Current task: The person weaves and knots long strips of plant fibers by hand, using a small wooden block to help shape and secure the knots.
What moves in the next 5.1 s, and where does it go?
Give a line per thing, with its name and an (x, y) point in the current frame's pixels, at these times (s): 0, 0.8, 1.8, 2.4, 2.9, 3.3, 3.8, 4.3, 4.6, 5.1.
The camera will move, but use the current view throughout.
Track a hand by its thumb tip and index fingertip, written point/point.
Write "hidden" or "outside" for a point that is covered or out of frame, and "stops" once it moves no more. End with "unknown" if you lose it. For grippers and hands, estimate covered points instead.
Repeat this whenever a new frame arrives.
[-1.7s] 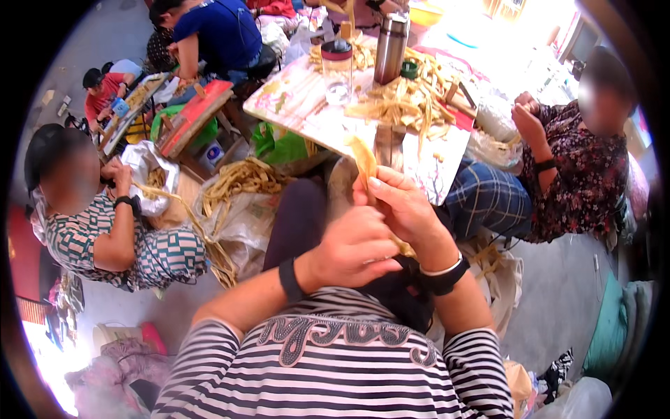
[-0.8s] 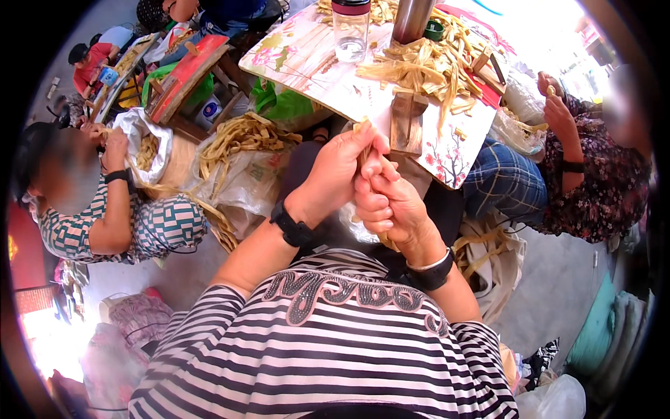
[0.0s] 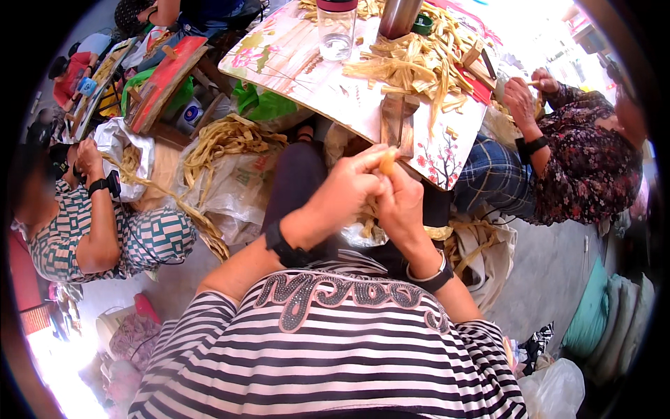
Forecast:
long pale yellow fiber strip: (387, 161) (383, 193) (387, 202) (403, 131) (401, 143) (373, 167) (395, 172) (379, 205) (384, 207) (384, 200)
left hand: (380, 176)/(398, 158) (376, 183)/(374, 180) (360, 201)/(348, 204) (387, 135)/(384, 130) (397, 166)/(388, 147) (326, 97)/(346, 116) (380, 183)/(398, 167) (370, 201)/(369, 200) (371, 193)/(369, 189) (384, 197)/(370, 210)
right hand: (377, 172)/(376, 170) (385, 201)/(378, 192) (414, 205)/(412, 210) (424, 135)/(421, 142) (410, 141)/(398, 153) (380, 171)/(371, 191) (385, 180)/(384, 176) (382, 209)/(378, 209) (402, 214)/(388, 210) (393, 206)/(386, 193)

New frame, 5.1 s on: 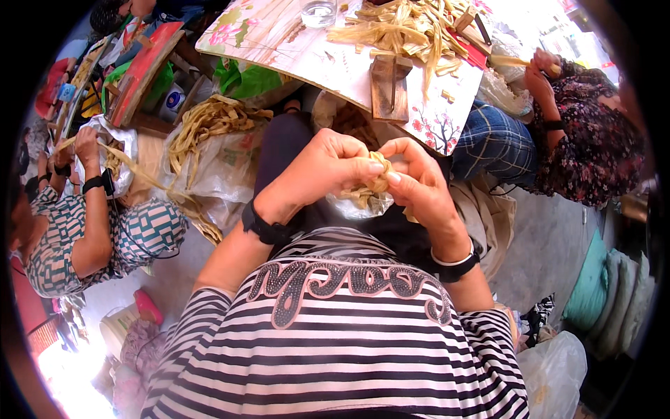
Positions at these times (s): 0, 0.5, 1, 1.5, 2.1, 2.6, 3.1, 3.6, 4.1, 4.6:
long pale yellow fiber strip: (380, 168) (374, 178) (396, 90) (375, 119) (335, 130) (378, 130) (373, 176) (387, 165) (391, 170) (382, 185)
left hand: (380, 165)/(365, 180) (366, 183)/(360, 152) (378, 92)/(373, 91) (390, 135)/(388, 121) (232, 52)/(265, 70) (359, 149)/(375, 133) (361, 175)/(358, 176) (375, 172)/(369, 162) (354, 151)/(333, 179) (365, 195)/(357, 190)
right hand: (391, 174)/(382, 161) (390, 182)/(395, 184) (414, 93)/(414, 100) (384, 112)/(372, 127) (372, 151)/(368, 171) (371, 139)/(364, 141) (377, 180)/(382, 173) (406, 166)/(389, 162) (421, 169)/(421, 177) (400, 183)/(404, 184)

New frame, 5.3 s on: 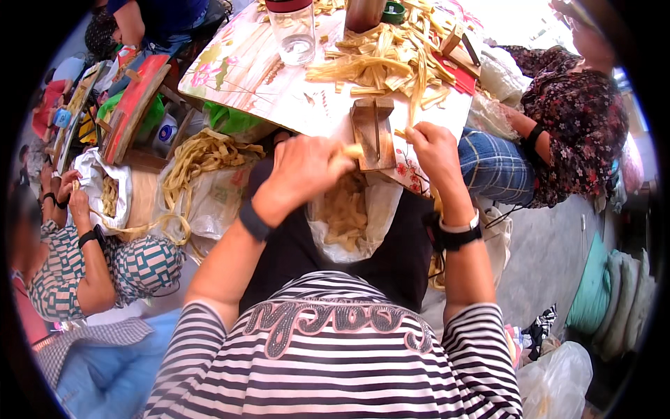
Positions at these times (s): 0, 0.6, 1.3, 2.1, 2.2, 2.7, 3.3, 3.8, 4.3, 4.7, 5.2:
long pale yellow fiber strip: (401, 134) (319, 202) (353, 208) (353, 217) (350, 212) (356, 224) (379, 160) (408, 129) (331, 196) (345, 200) (353, 204)
left hand: (349, 165)/(340, 152) (230, 111)/(254, 138) (334, 211)/(336, 203) (348, 230)/(335, 224) (346, 228)/(330, 219) (329, 223)/(314, 231) (359, 164)/(354, 162) (341, 160)/(333, 159) (296, 139)/(311, 158) (327, 202)/(336, 168) (336, 209)/(340, 201)
right hand: (407, 124)/(409, 137) (354, 208)/(344, 233) (359, 203)/(350, 217) (369, 214)/(355, 211) (364, 215)/(351, 214) (385, 222)/(381, 232) (400, 160)/(399, 170) (415, 130)/(416, 135) (339, 204)/(334, 224) (355, 222)/(333, 205) (365, 200)/(361, 219)

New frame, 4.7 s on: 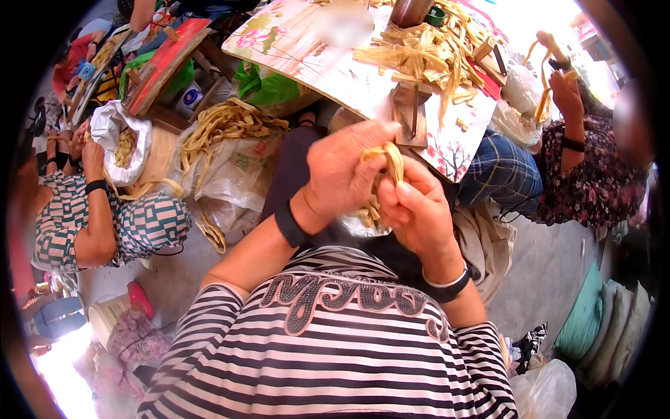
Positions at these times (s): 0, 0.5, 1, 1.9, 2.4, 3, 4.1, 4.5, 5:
long pale yellow fiber strip: (393, 159) (390, 173) (413, 247) (429, 270) (403, 192) (407, 161) (422, 123) (401, 106) (388, 164)
left hand: (382, 154)/(389, 130) (373, 175)/(378, 168) (390, 189)/(381, 185) (406, 214)/(389, 210) (387, 185)/(366, 215) (390, 162)/(388, 154) (413, 75)/(442, 89) (297, 32)/(325, 30) (367, 168)/(375, 161)
right hand: (397, 182)/(376, 167) (400, 171)/(395, 188) (392, 186)/(387, 180) (411, 217)/(411, 193) (422, 198)/(417, 202) (422, 168)/(421, 172) (424, 111)/(403, 134) (442, 112)/(389, 124) (395, 156)/(382, 176)

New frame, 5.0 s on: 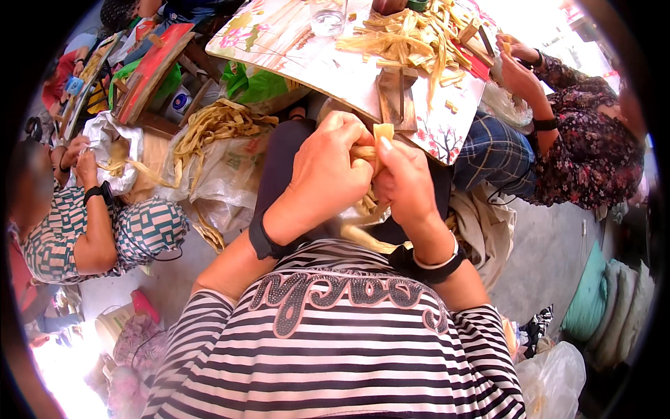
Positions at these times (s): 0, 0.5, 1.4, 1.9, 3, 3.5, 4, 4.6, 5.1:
long pale yellow fiber strip: (377, 150) (372, 179) (390, 178) (390, 198) (367, 138) (376, 158) (384, 194) (389, 182) (384, 181)
left hand: (356, 155)/(363, 147) (362, 173)/(362, 176) (356, 161)/(341, 181) (376, 206)/(368, 201) (357, 110)/(376, 122) (390, 168)/(398, 137) (366, 181)/(373, 176) (370, 172)/(372, 169) (355, 167)/(341, 183)
right hand: (383, 140)/(371, 162) (378, 180)/(376, 171) (422, 182)/(419, 187) (405, 193)/(408, 194) (378, 142)/(369, 161) (373, 174)/(369, 160) (389, 178)/(388, 193) (406, 173)/(391, 177) (411, 190)/(405, 192)

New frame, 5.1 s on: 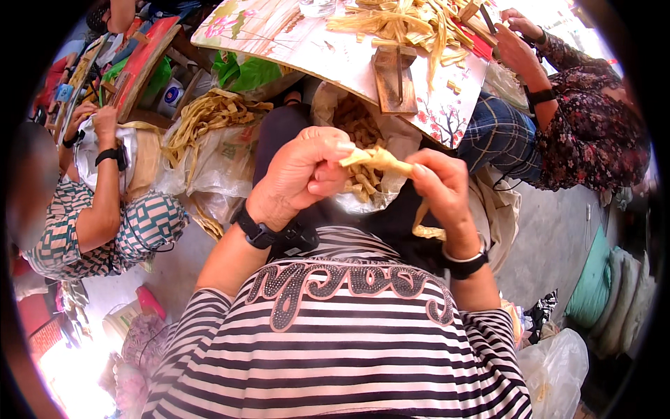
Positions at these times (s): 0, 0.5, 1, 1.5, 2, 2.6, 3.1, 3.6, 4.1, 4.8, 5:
long pale yellow fiber strip: (383, 160) (387, 182) (393, 79) (404, 125) (346, 136) (399, 126) (402, 143) (404, 157) (398, 161) (378, 171) (384, 175)
left hand: (350, 146)/(336, 163) (377, 195)/(368, 186) (380, 80)/(378, 77) (404, 127)/(414, 129) (286, 57)/(314, 78) (400, 134)/(401, 126) (393, 160)/(378, 153) (392, 153)/(383, 146) (357, 142)/(343, 167) (355, 157)/(348, 157) (374, 180)/(382, 157)
right hand: (412, 169)/(406, 173) (394, 181)/(397, 180) (416, 78)/(415, 83) (403, 136)/(399, 138) (369, 159)/(368, 163) (385, 139)/(376, 142) (390, 151)/(379, 154) (410, 153)/(393, 146) (427, 170)/(419, 175) (405, 170)/(404, 174) (399, 175)/(399, 177)

